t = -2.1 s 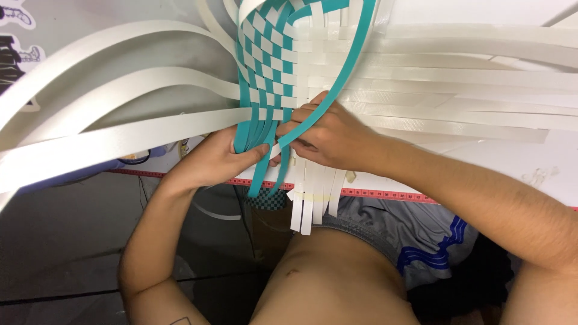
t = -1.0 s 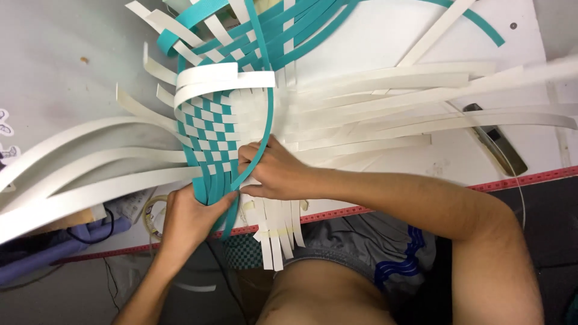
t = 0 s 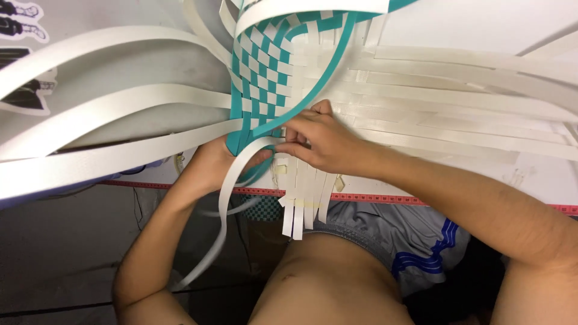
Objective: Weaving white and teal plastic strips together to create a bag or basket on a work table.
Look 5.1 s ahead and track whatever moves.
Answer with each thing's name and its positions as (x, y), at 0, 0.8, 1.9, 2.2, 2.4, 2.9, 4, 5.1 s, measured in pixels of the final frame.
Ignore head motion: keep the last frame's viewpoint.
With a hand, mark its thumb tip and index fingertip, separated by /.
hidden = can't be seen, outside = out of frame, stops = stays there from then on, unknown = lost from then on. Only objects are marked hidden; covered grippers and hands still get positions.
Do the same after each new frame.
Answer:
teal and white woven basket: (284, 81) (285, 84) (284, 82) (287, 79) (289, 81) (288, 79) (286, 74) (281, 64)
left hand: (277, 140)/(270, 143) (276, 139)/(261, 151) (262, 140)/(260, 145) (264, 146)/(267, 141) (258, 155)/(266, 150) (265, 147)/(266, 151) (269, 140)/(269, 152) (266, 147)/(266, 142)
right hand: (278, 150)/(282, 141) (288, 141)/(282, 129) (280, 138)/(272, 139) (280, 140)/(275, 145) (280, 138)/(284, 145) (271, 146)/(283, 148) (275, 139)/(280, 140) (266, 115)/(314, 125)

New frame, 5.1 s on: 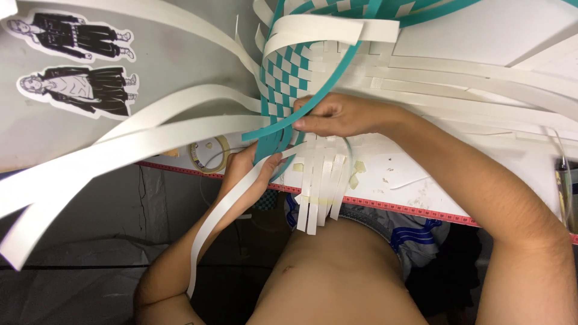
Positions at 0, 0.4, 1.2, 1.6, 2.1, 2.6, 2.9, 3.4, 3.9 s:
left hand: (283, 151)/(282, 144) (286, 147)/(279, 149) (273, 156)/(273, 156) (266, 155)/(271, 156) (265, 155)/(273, 153) (261, 155)/(270, 153) (264, 157)/(270, 154) (263, 159)/(268, 158) (256, 157)/(266, 147)
right hand: (291, 126)/(331, 140) (292, 149)/(279, 144) (284, 143)/(277, 144) (287, 141)/(280, 146) (285, 148)/(271, 148) (287, 151)/(270, 145) (276, 142)/(273, 141) (274, 142)/(282, 145) (274, 153)/(281, 149)

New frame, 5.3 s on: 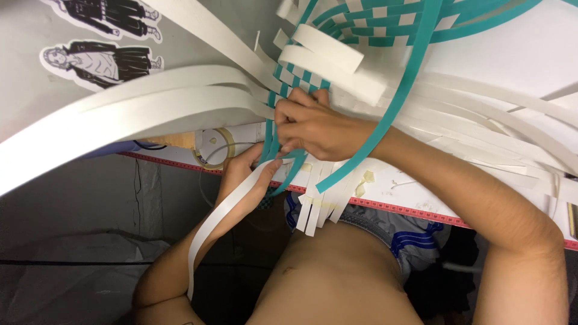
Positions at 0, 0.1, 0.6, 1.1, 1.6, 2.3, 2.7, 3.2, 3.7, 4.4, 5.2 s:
teal and white woven basket: (323, 81) (323, 81) (319, 78) (321, 80) (324, 81) (325, 86) (324, 83) (323, 86) (327, 84) (324, 85) (323, 95)
left hand: (273, 158)/(279, 153) (274, 157)/(279, 150) (271, 154)/(279, 147) (265, 154)/(275, 148) (273, 155)/(276, 154) (270, 159)/(265, 172) (272, 158)/(276, 154) (287, 153)/(280, 145) (252, 177)/(248, 163) (209, 159)/(218, 149) (214, 149)/(215, 153)
right hand: (282, 143)/(285, 145) (284, 141)/(290, 147) (290, 126)/(301, 132) (303, 167)/(311, 169) (299, 140)/(288, 150) (253, 157)/(260, 150) (278, 152)/(291, 156) (292, 145)/(304, 140) (308, 128)/(318, 127) (310, 125)/(317, 126) (257, 163)/(235, 167)

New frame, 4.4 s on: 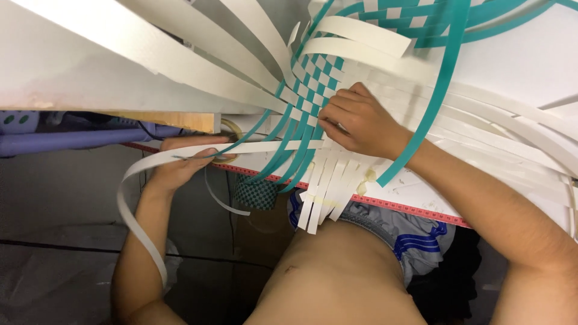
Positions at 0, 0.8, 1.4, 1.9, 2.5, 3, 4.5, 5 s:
teal and white woven basket: (334, 83) (334, 93) (339, 92) (341, 96) (344, 92) (343, 95) (348, 93) (345, 90)
left hand: (218, 151)/(227, 142) (224, 141)/(225, 146) (253, 125)/(244, 135) (281, 128)/(287, 140) (277, 113)/(280, 127) (259, 190)/(252, 176) (335, 190)/(336, 184) (300, 149)/(306, 138)
right hand: (319, 122)/(326, 123) (267, 155)/(245, 158) (330, 146)/(340, 113) (337, 146)/(342, 104) (357, 138)/(353, 126) (352, 157)/(348, 141) (325, 144)/(333, 137) (319, 141)/(316, 132)

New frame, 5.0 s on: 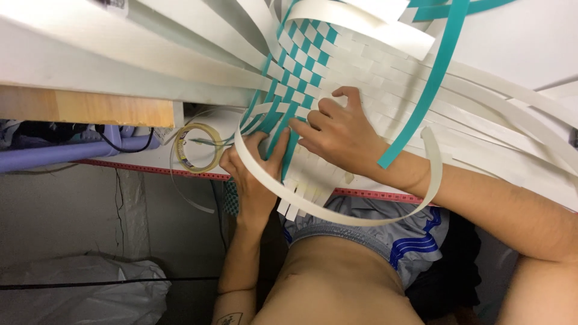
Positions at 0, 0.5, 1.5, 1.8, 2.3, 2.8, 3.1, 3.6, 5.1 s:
teal and white woven basket: (323, 74) (320, 69) (318, 65) (318, 66) (316, 65) (316, 62) (313, 63) (312, 62) (315, 69)
left hand: (282, 144)/(287, 130) (277, 139)/(279, 125) (281, 132)/(290, 122) (284, 134)/(286, 127) (255, 142)/(278, 120) (250, 129)/(257, 127) (254, 125)/(255, 125) (248, 136)/(245, 133) (249, 159)/(249, 137)
right hand: (302, 135)/(298, 124) (291, 128)/(294, 125) (308, 106)/(298, 103) (295, 136)/(293, 127) (296, 143)/(296, 141) (296, 143)/(292, 149) (314, 141)/(321, 159) (289, 149)/(296, 150) (275, 143)/(278, 131)

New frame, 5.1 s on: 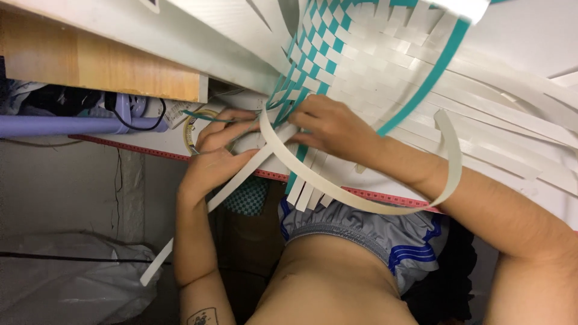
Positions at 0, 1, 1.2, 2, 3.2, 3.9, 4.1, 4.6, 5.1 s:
teal and white woven basket: (338, 63) (337, 59) (338, 56) (338, 51) (337, 56) (336, 53) (337, 52) (339, 51) (345, 74)
left hand: (262, 147)/(265, 124) (265, 128)/(269, 138) (276, 132)/(275, 144) (287, 138)/(291, 131) (268, 139)/(279, 125) (257, 124)/(276, 122) (263, 129)/(264, 130) (259, 126)/(265, 119) (259, 108)/(271, 105)
right hand: (289, 134)/(293, 123) (291, 121)/(288, 117) (293, 127)/(299, 121) (293, 109)/(298, 114) (273, 120)/(251, 112) (278, 125)/(279, 129) (278, 118)/(260, 112) (319, 114)/(301, 98) (330, 136)/(326, 117)

